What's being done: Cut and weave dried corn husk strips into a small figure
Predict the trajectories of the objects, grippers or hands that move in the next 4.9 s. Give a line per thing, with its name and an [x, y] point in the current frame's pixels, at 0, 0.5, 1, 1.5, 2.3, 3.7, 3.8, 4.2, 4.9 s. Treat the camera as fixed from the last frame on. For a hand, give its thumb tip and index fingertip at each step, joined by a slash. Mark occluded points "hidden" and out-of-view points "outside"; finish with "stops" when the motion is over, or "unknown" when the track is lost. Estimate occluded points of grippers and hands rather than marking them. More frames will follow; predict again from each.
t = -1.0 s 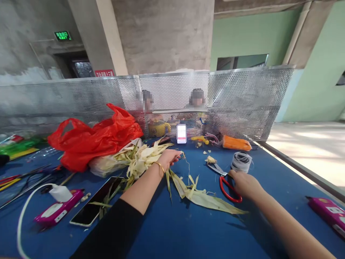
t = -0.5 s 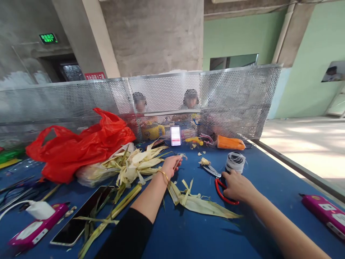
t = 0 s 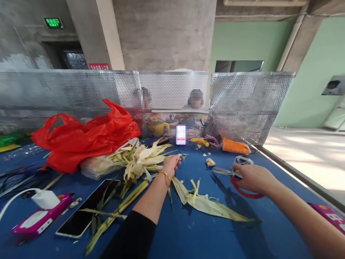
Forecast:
red and yellow handled scissors: [237, 176] [221, 160] [212, 167] [207, 168] [210, 178] stops
small corn husk piece with wire: [181, 157] [182, 158] [181, 154] [185, 158] [179, 166] [177, 169] [177, 168] [180, 165] [174, 162]
small corn husk bud: [199, 147] [199, 147] [199, 147] [199, 147] [199, 147] hidden hidden [185, 153] [186, 155]
left hand: [181, 155]/[180, 157] [181, 155]/[181, 155] [182, 154]/[183, 153] [189, 156]/[185, 157] [183, 163]/[180, 162] [179, 167]/[177, 166] [179, 166]/[177, 166] [182, 165]/[179, 164] [178, 162]/[174, 161]
right hand: [239, 179]/[235, 173] [221, 161]/[219, 155] [206, 163]/[204, 166] [202, 161]/[200, 171] [204, 160]/[202, 158] [196, 151]/[197, 146] [196, 151]/[198, 147] [186, 152]/[184, 150] [246, 224]/[245, 218]

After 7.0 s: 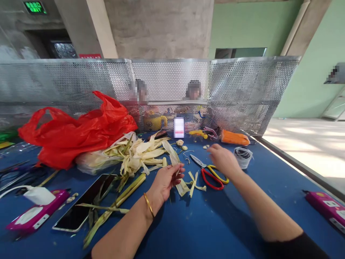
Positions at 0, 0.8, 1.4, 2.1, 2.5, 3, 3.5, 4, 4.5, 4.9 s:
small corn husk piece with wire: [177, 170] [180, 164] [184, 165] [186, 164] [183, 162] [184, 164] stops
left hand: [181, 165]/[183, 166] [188, 165]/[188, 172] [189, 168]/[189, 171] [193, 170]/[190, 171] [189, 168]/[186, 168] [188, 172]/[186, 172] [190, 169]/[188, 170] [190, 171]/[187, 172] [194, 172]/[192, 171] [194, 171]/[192, 171]
right hand: [211, 157]/[208, 156] [189, 176]/[185, 176] [190, 171]/[190, 175] [190, 170]/[193, 167] [192, 171]/[187, 172] [191, 172]/[186, 175] [192, 170]/[190, 174] [192, 171]/[191, 176] [193, 171]/[193, 165] [191, 168]/[195, 166]

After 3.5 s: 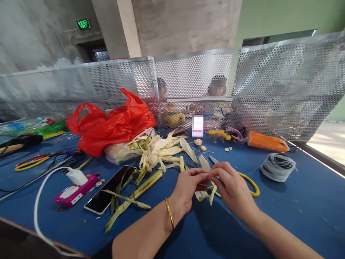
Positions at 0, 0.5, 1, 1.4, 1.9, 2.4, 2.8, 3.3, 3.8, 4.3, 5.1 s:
left hand: [211, 174]/[207, 174] [211, 175]/[207, 175] [216, 177]/[213, 175] [216, 176]/[213, 176] [208, 175]/[208, 177] [210, 175]/[210, 181] [217, 176]/[213, 182] [215, 175]/[218, 182] [215, 174]/[212, 182] [210, 171]/[206, 173] [211, 177]/[207, 177]
right hand: [213, 175]/[210, 178] [212, 175]/[211, 181] [213, 176]/[214, 169] [212, 172]/[216, 171] [212, 175]/[211, 178] [213, 175]/[213, 181] [214, 177]/[213, 179] [211, 174]/[216, 178] [212, 173]/[215, 180] [214, 177]/[209, 174] [213, 178]/[208, 177]

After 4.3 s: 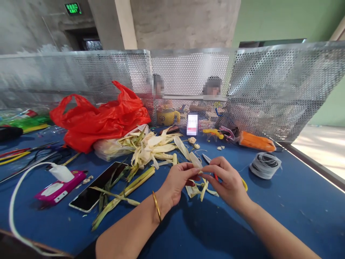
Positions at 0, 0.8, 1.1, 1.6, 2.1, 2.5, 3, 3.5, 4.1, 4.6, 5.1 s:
left hand: [202, 168]/[199, 170] [203, 174]/[199, 173] [204, 172]/[202, 175] [206, 171]/[204, 177] [207, 176]/[208, 175] [205, 176]/[207, 175] [208, 170]/[204, 176] [204, 169]/[200, 173] [204, 173]/[198, 177] [204, 170]/[202, 175] [207, 172]/[204, 176]
right hand: [206, 173]/[202, 171] [205, 174]/[200, 174] [205, 173]/[201, 175] [206, 171]/[205, 176] [207, 170]/[207, 173] [204, 170]/[207, 174] [203, 171]/[206, 176] [206, 168]/[206, 165] [205, 173]/[202, 176] [205, 171]/[206, 176] [204, 171]/[208, 175]

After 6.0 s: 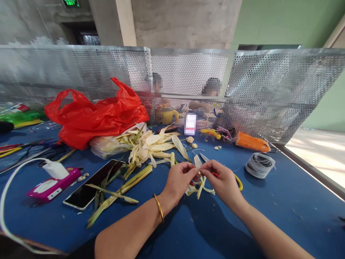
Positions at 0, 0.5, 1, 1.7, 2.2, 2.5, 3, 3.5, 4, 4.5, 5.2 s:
small corn husk piece with wire: [198, 164] [197, 165] [198, 165] [197, 165] [200, 169] [198, 167] [198, 168] [200, 169] [198, 169] [200, 170] [200, 172]
right hand: [202, 169]/[202, 172] [201, 169]/[203, 169] [201, 169]/[202, 172] [201, 170]/[201, 170] [203, 169]/[204, 171] [202, 169]/[202, 170] [201, 170]/[201, 172] [202, 169]/[203, 172] [202, 169]/[201, 172] [202, 169]/[200, 163] [203, 169]/[204, 173]

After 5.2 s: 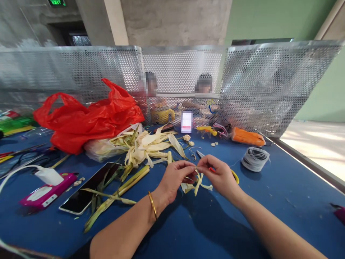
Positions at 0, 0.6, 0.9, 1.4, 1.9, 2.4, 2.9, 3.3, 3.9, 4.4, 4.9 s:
red and yellow handled scissors: [212, 168] [212, 168] [216, 170] [216, 163] [212, 163] [212, 165] [212, 166] [215, 170] [216, 177] [218, 183] [218, 183]
small corn husk piece with wire: [196, 169] [197, 172] [189, 163] [194, 148] [191, 145] [191, 146] [190, 147] [193, 147] [201, 162] [203, 168] [205, 171]
left hand: [197, 168]/[197, 169] [200, 170]/[196, 174] [194, 160]/[190, 162] [196, 146]/[194, 148] [192, 145]/[191, 146] [192, 146]/[190, 146] [193, 146]/[191, 147] [194, 146]/[192, 148] [203, 161]/[200, 162] [206, 167]/[203, 167] [208, 171]/[207, 173]
right hand: [198, 167]/[199, 170] [199, 168]/[197, 171] [222, 176]/[220, 170] [220, 169]/[215, 159] [204, 171]/[206, 159] [205, 170]/[205, 162] [205, 170]/[204, 164] [215, 170]/[218, 166] [220, 176]/[220, 178] [204, 168]/[203, 169] [209, 169]/[210, 174]

